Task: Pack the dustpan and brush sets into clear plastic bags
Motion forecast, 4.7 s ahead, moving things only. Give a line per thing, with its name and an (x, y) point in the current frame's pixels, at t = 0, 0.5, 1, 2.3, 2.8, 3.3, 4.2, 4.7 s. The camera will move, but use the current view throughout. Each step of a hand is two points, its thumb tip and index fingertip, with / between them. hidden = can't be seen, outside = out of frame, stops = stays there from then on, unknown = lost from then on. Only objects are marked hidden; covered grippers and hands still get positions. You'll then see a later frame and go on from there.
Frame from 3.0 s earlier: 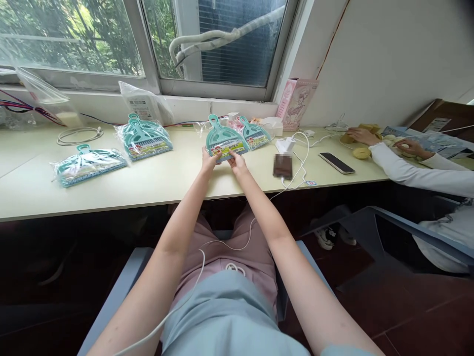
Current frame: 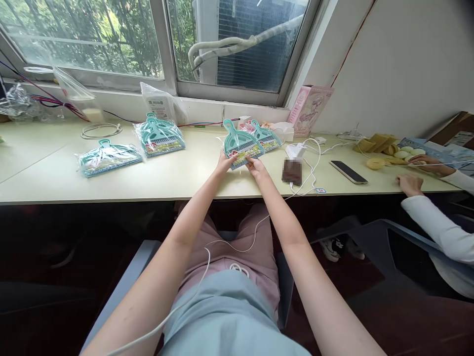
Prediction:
right hand: (245, 156)/(247, 151) (246, 156)/(250, 151) (246, 155)/(248, 152) (254, 154)/(252, 154) (247, 160)/(243, 161) stops

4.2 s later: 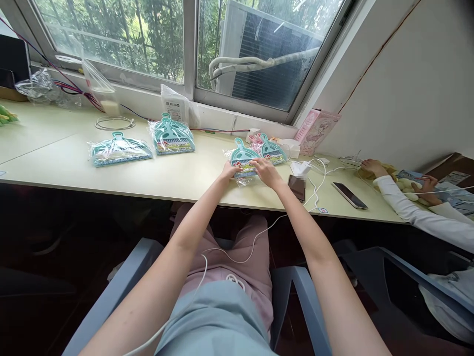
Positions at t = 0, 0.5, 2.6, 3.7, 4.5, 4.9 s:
teal dustpan and brush set in clear bag: (244, 158) (244, 161) (248, 172) stops
left hand: (243, 170)/(240, 162) (243, 171)/(240, 163) (235, 159)/(237, 161) (235, 178)/(231, 184) (239, 185)/(237, 184) (236, 180)/(233, 183)
right hand: (258, 170)/(251, 167) (256, 170)/(252, 171) (267, 187)/(263, 189) (264, 188)/(260, 179) (260, 185)/(258, 186) (259, 186)/(261, 187)

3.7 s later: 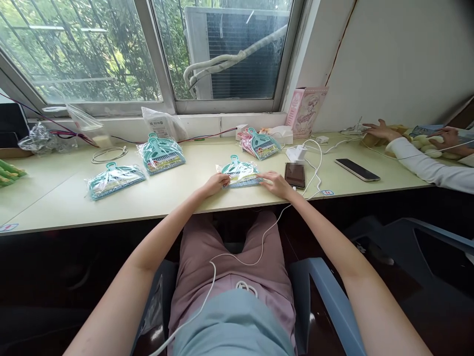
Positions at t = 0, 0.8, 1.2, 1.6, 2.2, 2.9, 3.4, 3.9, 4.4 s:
teal dustpan and brush set in clear bag: (239, 173) (239, 174) (239, 172) (240, 172) (239, 170) (238, 168) (225, 164) (113, 176) (110, 176)
left hand: (228, 179)/(225, 186) (232, 186)/(231, 185) (230, 181)/(228, 185) (231, 182)/(231, 174) (234, 180)/(237, 179) (224, 176)/(221, 170) (209, 170)/(210, 167) (94, 185)/(88, 181) (101, 186)/(85, 176)
right hand: (260, 183)/(254, 175) (256, 180)/(254, 182) (255, 181)/(258, 182) (254, 178)/(252, 173) (250, 171)/(255, 170) (258, 169)/(258, 171) (259, 161)/(254, 166) (250, 169)/(249, 177) (249, 170)/(249, 178)

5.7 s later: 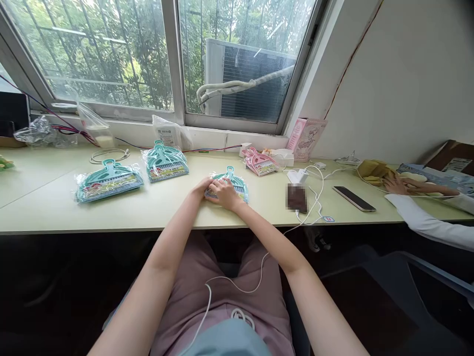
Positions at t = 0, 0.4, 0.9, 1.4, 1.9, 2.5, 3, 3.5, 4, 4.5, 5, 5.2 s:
teal dustpan: (230, 188) (222, 180) (219, 179) (210, 172) (213, 169) (222, 166) (226, 170) (224, 183) (233, 178) (237, 171) (254, 173) (249, 174)
small teal brush with blue bristles: (233, 188) (220, 179) (219, 179) (210, 173) (214, 170) (222, 168) (226, 171) (227, 184) (234, 179) (235, 177) (251, 178) (246, 180)
yellow printed label card: (228, 197) (217, 187) (216, 187) (213, 179) (217, 178) (225, 176) (229, 178) (233, 184) (241, 179) (244, 171) (262, 175) (255, 175)
clear plastic bag: (230, 188) (222, 181) (219, 180) (209, 173) (213, 170) (221, 167) (226, 170) (216, 178) (217, 171) (217, 172) (181, 163) (166, 160)
left hand: (220, 176)/(219, 180) (214, 175)/(213, 172) (213, 175)/(212, 172) (197, 173)/(197, 169) (201, 165)/(200, 163) (207, 163)/(208, 161) (207, 163)/(212, 166) (212, 156)/(210, 157) (212, 165)/(208, 166) (218, 177)/(216, 179) unknown
right hand: (209, 193)/(209, 190) (217, 187)/(214, 184) (222, 182)/(224, 183) (223, 183)/(224, 187) (230, 177)/(230, 176) (226, 178)/(230, 176) (232, 178)/(236, 178) (234, 180)/(236, 176) (241, 179)/(244, 173) (247, 175)/(252, 170) (263, 178)/(265, 172) (257, 179)/(260, 173)

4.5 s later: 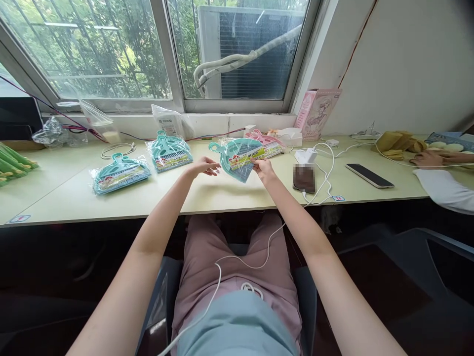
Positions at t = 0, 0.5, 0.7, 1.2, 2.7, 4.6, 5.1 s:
teal dustpan: (240, 156) (258, 157) (253, 158) (229, 161) (218, 173) (209, 173) (212, 166)
small teal brush with blue bristles: (238, 162) (256, 163) (250, 165) (228, 163) hidden (242, 176) (242, 171)
yellow printed label card: (247, 156) (266, 158) (259, 160) hidden hidden (268, 171) (268, 171)
clear plastic bag: (218, 158) (182, 153) (168, 151) stops
right hand: (250, 160)/(255, 154) (268, 162)/(270, 155) (261, 163)/(264, 157) unknown

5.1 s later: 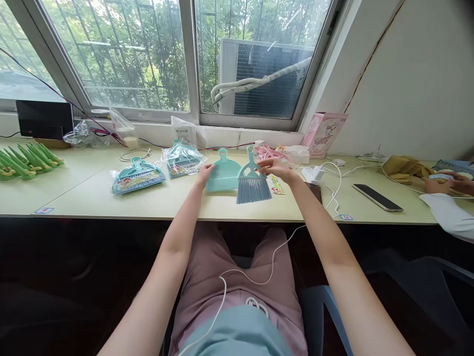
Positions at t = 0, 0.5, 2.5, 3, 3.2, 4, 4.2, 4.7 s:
teal dustpan: (224, 175) (238, 179) (232, 174) (219, 166) (223, 166) (231, 165) stops
small teal brush with blue bristles: (253, 182) (238, 180) (233, 175) (221, 168) (224, 166) (231, 165) stops
yellow printed label card: (276, 184) (276, 184) hidden (235, 165) (238, 169) stops
left hand: (219, 164)/(216, 169) (236, 169)/(232, 169) (228, 171)/(216, 162) (220, 165)/(216, 166) (218, 165)/(212, 166) (235, 176)/(222, 161) (233, 176)/(223, 161) (234, 174)/(225, 164)

